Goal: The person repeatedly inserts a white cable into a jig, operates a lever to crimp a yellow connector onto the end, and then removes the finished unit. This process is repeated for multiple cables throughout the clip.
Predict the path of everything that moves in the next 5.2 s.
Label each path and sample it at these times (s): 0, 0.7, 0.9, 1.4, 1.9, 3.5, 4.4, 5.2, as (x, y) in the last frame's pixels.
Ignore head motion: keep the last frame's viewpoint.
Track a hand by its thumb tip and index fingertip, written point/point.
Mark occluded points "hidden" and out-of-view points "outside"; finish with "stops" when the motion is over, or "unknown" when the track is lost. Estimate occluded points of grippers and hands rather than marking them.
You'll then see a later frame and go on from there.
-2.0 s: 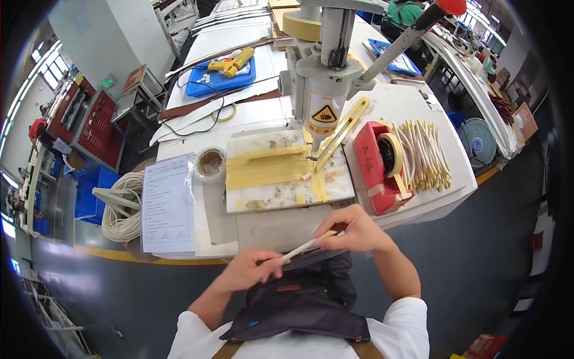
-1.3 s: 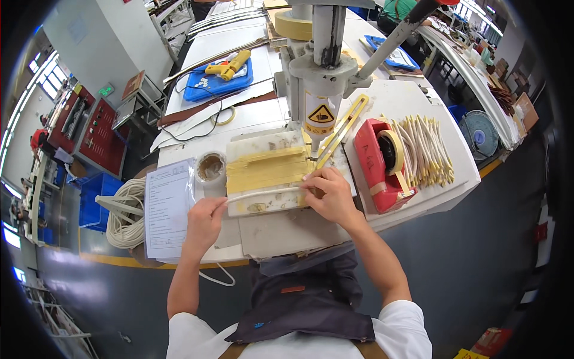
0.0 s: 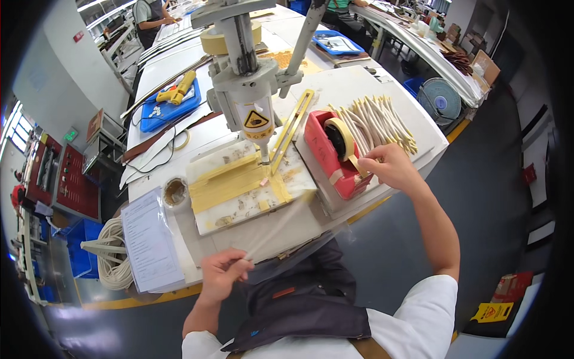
long white cord: (272, 232) (287, 198) (292, 195) (317, 211) (323, 228) (338, 239) (323, 235) (264, 186)
strip of yellow masking tape: (357, 164) (367, 174) (362, 176) (356, 229) (302, 248) (321, 252) (308, 253) (259, 192)
left hand: (245, 261)/(248, 258) (261, 249)/(264, 243) (266, 247)/(267, 241) (289, 249)/(290, 240) (297, 257)/(298, 246) (313, 263)/(309, 251) (297, 256)/(305, 266) (244, 214)/(244, 208)
right hand: (364, 164)/(365, 167) (376, 178)/(377, 191) (369, 189)/(371, 199) (357, 225)/(358, 228) (305, 249)/(312, 250) (321, 248)/(312, 226) (313, 240)/(302, 233) (284, 160)/(287, 153)

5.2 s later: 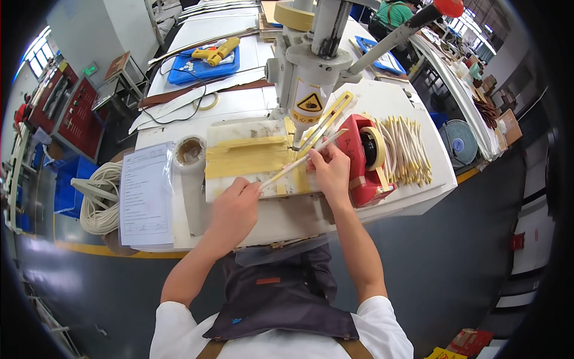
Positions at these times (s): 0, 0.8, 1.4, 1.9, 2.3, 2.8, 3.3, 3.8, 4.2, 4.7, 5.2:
long white cord: (285, 171) (286, 166) (289, 164) (290, 163) (299, 149) (293, 157) (273, 165) (263, 157) (263, 158) (265, 158) (269, 161)
press lever with red knob: (401, 34) (401, 34) (401, 34) (401, 34) (401, 34) (407, 47) (421, 91) (395, 36) stops
short white cord piece with yellow tips: hidden hidden hidden hidden hidden hidden (330, 128) (330, 128) (322, 120) (337, 178) (396, 153)
strip of yellow masking tape: (279, 175) (285, 167) (292, 162) (294, 160) (293, 156) (291, 159) hidden hidden hidden hidden hidden
left hand: (259, 193)/(260, 187) (261, 190)/(269, 178) (271, 184)/(277, 171) (274, 180)/(278, 172) (274, 175)/(275, 170) (274, 176)/(276, 170) (269, 174)/(269, 165) (262, 168)/(259, 157) (261, 168)/(258, 156) (262, 168)/(261, 158) (263, 172)/(262, 163)
right hand: (311, 151)/(315, 145) (310, 144)/(319, 138) (314, 138)/(319, 143) (310, 138)/(318, 134) (325, 139)/(328, 126) (493, 32)/(462, 21) (485, 130)/(455, 104) (343, 126)/(344, 103) (305, 157)/(299, 150) (323, 176)/(328, 172) (399, 159)/(401, 156)

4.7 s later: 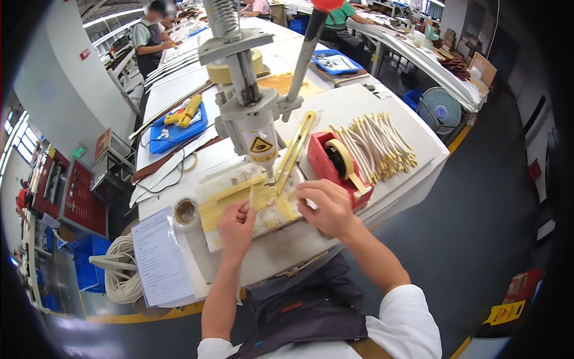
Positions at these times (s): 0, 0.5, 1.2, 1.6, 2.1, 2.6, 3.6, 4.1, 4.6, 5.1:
long white cord: (251, 199) (255, 201) (277, 265) (235, 226) (236, 225) (237, 225) (316, 228) (318, 224) (326, 240) (329, 249)
short white cord piece with yellow tips: (309, 199) (366, 153) hidden hidden hidden hidden hidden hidden hidden hidden
strip of yellow masking tape: hidden hidden hidden hidden hidden hidden (365, 192) (390, 193) (306, 258) (312, 268)
left hand: (251, 209)/(247, 200) (254, 212)/(250, 205) (255, 283)/(251, 278) (207, 244)/(205, 240) (206, 245)/(205, 241) (204, 245)/(205, 243) (283, 263)/(287, 260) (288, 259)/(294, 252) (301, 266)/(304, 256) (305, 270)/(306, 264)
right hand: (301, 200)/(302, 196) (374, 156)/(375, 153) (302, 252)/(301, 245) (278, 214)/(277, 208) (277, 213)/(277, 209) (304, 216)/(299, 202) (373, 202)/(370, 211) (390, 197)/(388, 203) (309, 264)/(316, 263) (319, 268)/(322, 263)

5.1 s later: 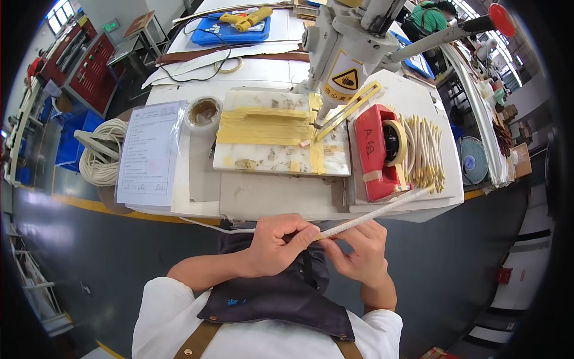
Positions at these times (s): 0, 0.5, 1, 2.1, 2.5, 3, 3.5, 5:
long white cord: (348, 225) (358, 234) (360, 248) (345, 222) (342, 236) (337, 233) (312, 185) (298, 145)
strip of yellow masking tape: (320, 236) (332, 238) (331, 246) (316, 232) (317, 236) (307, 242) (293, 198) (308, 139)
left hand: (315, 236)/(319, 229) (332, 253)/(324, 243) (324, 249)/(322, 260) (308, 239)/(311, 246) (305, 244)/(307, 239) (298, 236)/(302, 249) (261, 218)/(270, 224) (280, 160)/(284, 150)
right hand: (326, 240)/(332, 235) (337, 227)/(332, 224) (326, 234)/(342, 201) (314, 238)/(322, 224) (309, 247)/(311, 239) (316, 250)/(315, 248) (326, 177)/(325, 152) (330, 122)/(337, 114)

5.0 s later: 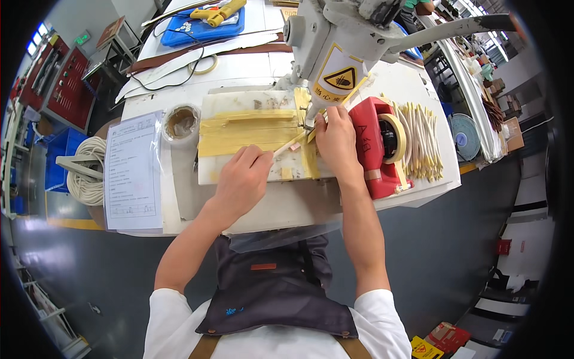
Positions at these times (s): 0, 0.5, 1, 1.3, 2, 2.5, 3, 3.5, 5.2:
long white cord: (287, 145) (291, 143) (300, 137) (294, 136) (272, 140) (266, 134) (266, 132) (262, 133) (235, 161)
press lever with red knob: (451, 30) (451, 30) (451, 30) (451, 30) (472, 95) (455, 30) stops
short white cord piece with yellow tips: hidden hidden hidden hidden (339, 104) (339, 104) (335, 101) (400, 176) hidden
left hand: (269, 165)/(272, 155) (274, 159)/(278, 150) (275, 157)/(280, 151) (273, 157)/(279, 151) (266, 154)/(268, 139) (265, 149)/(259, 133) (264, 147)/(258, 132) (258, 150)/(256, 135) (189, 177)/(186, 170)
right hand: (319, 117)/(326, 107) (319, 117)/(325, 105) (334, 128)/(340, 109) unknown

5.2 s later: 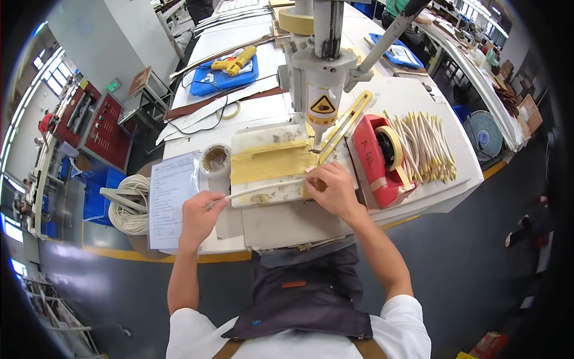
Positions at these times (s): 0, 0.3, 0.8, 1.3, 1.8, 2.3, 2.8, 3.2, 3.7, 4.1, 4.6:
long white cord: (262, 188) (267, 188) (267, 185) (299, 210) (338, 206) (353, 205) (353, 225) (351, 228) (355, 234) (357, 230) (362, 243)
strip of yellow masking tape: hidden hidden hidden (400, 178) (410, 190) (426, 198) (328, 243) (329, 242) (331, 248) (337, 252) (347, 250)
left hand: (224, 202)/(222, 196) (230, 200)/(229, 194) (227, 195)/(227, 193) (261, 234)/(263, 233) (293, 240)/(297, 238) (307, 235)/(313, 233) (320, 248)/(322, 237) (321, 248)/(322, 238) (328, 248)/(324, 246) (332, 259)/(328, 257) (336, 260)/(339, 270)
right hand: (313, 184)/(312, 179) (312, 184)/(313, 179) (311, 184)/(311, 178) (403, 177)/(403, 185) (418, 196)/(410, 198) (423, 201)/(419, 208) (328, 247)/(338, 249) (329, 247)/(340, 249) (334, 254)/(339, 247) (338, 244)/(336, 238) (338, 240)/(345, 202)

